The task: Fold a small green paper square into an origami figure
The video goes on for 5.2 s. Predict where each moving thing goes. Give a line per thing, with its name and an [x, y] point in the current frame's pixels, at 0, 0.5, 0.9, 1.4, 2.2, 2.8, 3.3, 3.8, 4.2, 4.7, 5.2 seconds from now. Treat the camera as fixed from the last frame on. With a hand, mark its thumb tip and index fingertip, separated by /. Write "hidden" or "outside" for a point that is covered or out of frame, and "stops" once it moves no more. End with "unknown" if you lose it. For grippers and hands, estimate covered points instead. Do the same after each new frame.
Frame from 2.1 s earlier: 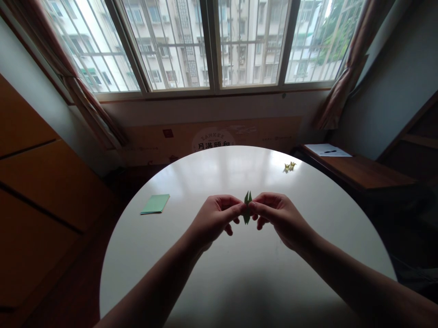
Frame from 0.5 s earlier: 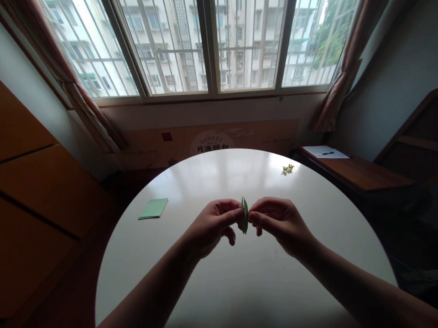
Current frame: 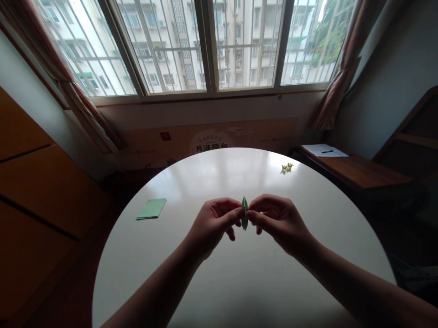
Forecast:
left hand: [250, 213]/[248, 214] [249, 212]/[246, 215] [249, 208]/[242, 209] [247, 210]/[244, 207] [246, 209]/[242, 212] [240, 209]/[237, 210] [237, 211]/[241, 212] [237, 210]/[239, 210] [238, 210]/[227, 216] [245, 209]/[243, 214] [242, 209]/[243, 212]
right hand: [244, 220]/[247, 215] [246, 217]/[243, 209] [246, 213]/[245, 209] [245, 214]/[244, 209] [241, 221]/[244, 207] [238, 219]/[243, 215] [237, 218]/[240, 214] [238, 216]/[241, 215] [239, 216]/[236, 217] [241, 216]/[244, 220] [236, 218]/[242, 221]

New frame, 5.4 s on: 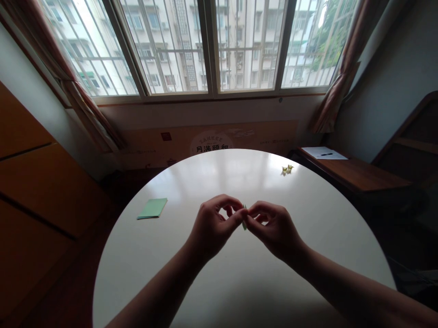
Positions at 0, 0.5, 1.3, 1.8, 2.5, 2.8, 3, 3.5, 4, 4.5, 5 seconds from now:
small green folded origami paper: [244, 217] [245, 218] [245, 219] [247, 210] [248, 208] [248, 208] [248, 207] [248, 205] [245, 208] stops
left hand: [245, 211]/[244, 214] [245, 210]/[245, 213] [244, 207]/[243, 211] [242, 201]/[242, 211] [248, 210]/[247, 217] [249, 212]/[246, 219] [251, 214]/[249, 221] [249, 212]/[247, 218] [243, 209]/[247, 212] [242, 208]/[240, 206] [240, 211]/[247, 209]
right hand: [238, 218]/[244, 223] [241, 219]/[244, 224] [238, 222]/[245, 225] [245, 208]/[246, 215] [247, 209]/[246, 211] [246, 210]/[245, 212] [246, 209]/[247, 211] [247, 208]/[250, 214] [245, 208]/[247, 215] stops

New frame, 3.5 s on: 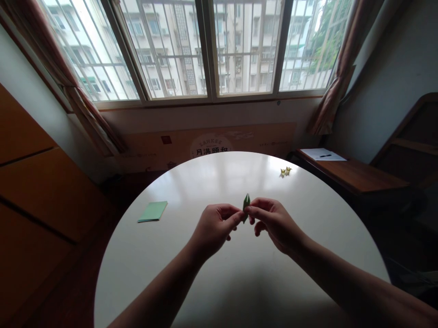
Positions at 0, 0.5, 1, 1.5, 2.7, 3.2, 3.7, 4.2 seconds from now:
left hand: [247, 214]/[246, 219] [241, 211]/[245, 214] [240, 210]/[238, 208] [239, 213]/[245, 211] [237, 212]/[245, 205] [237, 212]/[246, 205] [239, 214]/[246, 205] [241, 213]/[245, 210]
right hand: [245, 210]/[248, 215] [243, 210]/[245, 217] [244, 208]/[245, 216] [243, 208]/[244, 216] [241, 212]/[245, 205] [238, 216]/[239, 210] [238, 218]/[241, 214] [242, 214]/[243, 214]

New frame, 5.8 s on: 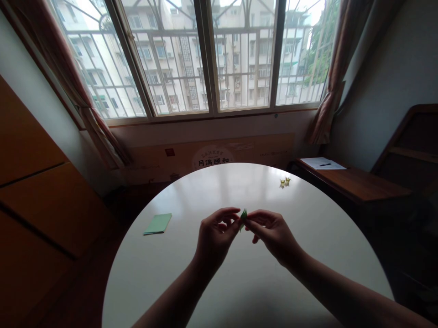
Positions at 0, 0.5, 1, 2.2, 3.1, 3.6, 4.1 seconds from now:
left hand: [242, 220]/[240, 212] [245, 220]/[243, 222] [245, 220]/[244, 222] [243, 220]/[238, 213] [247, 220]/[248, 224] [243, 221]/[243, 222] [245, 222]/[248, 221]

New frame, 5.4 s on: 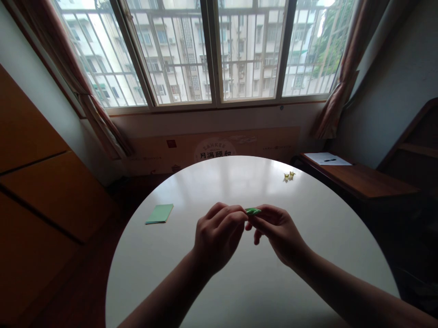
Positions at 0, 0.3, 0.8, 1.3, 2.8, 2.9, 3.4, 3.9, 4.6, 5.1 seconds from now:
small green folded origami paper: [252, 211] [252, 212] [254, 212] [252, 210] [253, 211] [253, 210] [252, 218] [252, 217] [246, 221] [245, 223]
left hand: [244, 221]/[247, 224] [244, 215]/[238, 222] [248, 217]/[253, 220] [247, 215]/[250, 215] [247, 216]/[247, 214] [247, 218]/[246, 214] [252, 221]/[251, 218] [252, 220]/[252, 220] [241, 219]/[243, 220] [238, 224]/[241, 227]
right hand: [248, 222]/[247, 219] [248, 223]/[251, 216] [250, 223]/[252, 218] [250, 224]/[251, 217] [251, 217]/[250, 219] [251, 217]/[250, 220] [251, 227]/[251, 228] [250, 223]/[249, 228] [247, 224]/[244, 226] [246, 226]/[243, 227]

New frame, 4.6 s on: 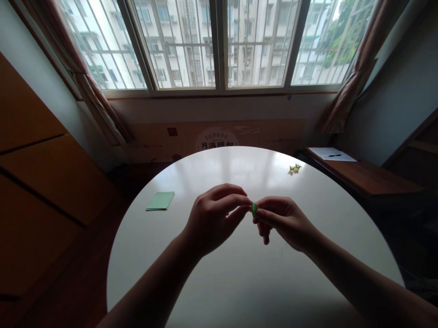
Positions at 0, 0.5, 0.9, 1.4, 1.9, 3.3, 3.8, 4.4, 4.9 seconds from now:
small green folded origami paper: [254, 210] [253, 213] [252, 214] [249, 219] [249, 217] [256, 210] [256, 209] [256, 204] [253, 199]
left hand: [249, 208]/[252, 209] [245, 214]/[249, 217] [243, 216]/[249, 217] [240, 220]/[246, 222] [242, 219]/[245, 220] [254, 211]/[255, 215] [255, 209]/[255, 213] [251, 197]/[250, 201] [257, 205]/[253, 210]
right hand: [255, 214]/[252, 216] [255, 216]/[250, 217] [254, 217]/[250, 219] [251, 222]/[248, 224] [250, 222]/[248, 224] [252, 221]/[250, 217] [252, 219]/[252, 219] [255, 207]/[254, 211] [255, 206]/[249, 206]

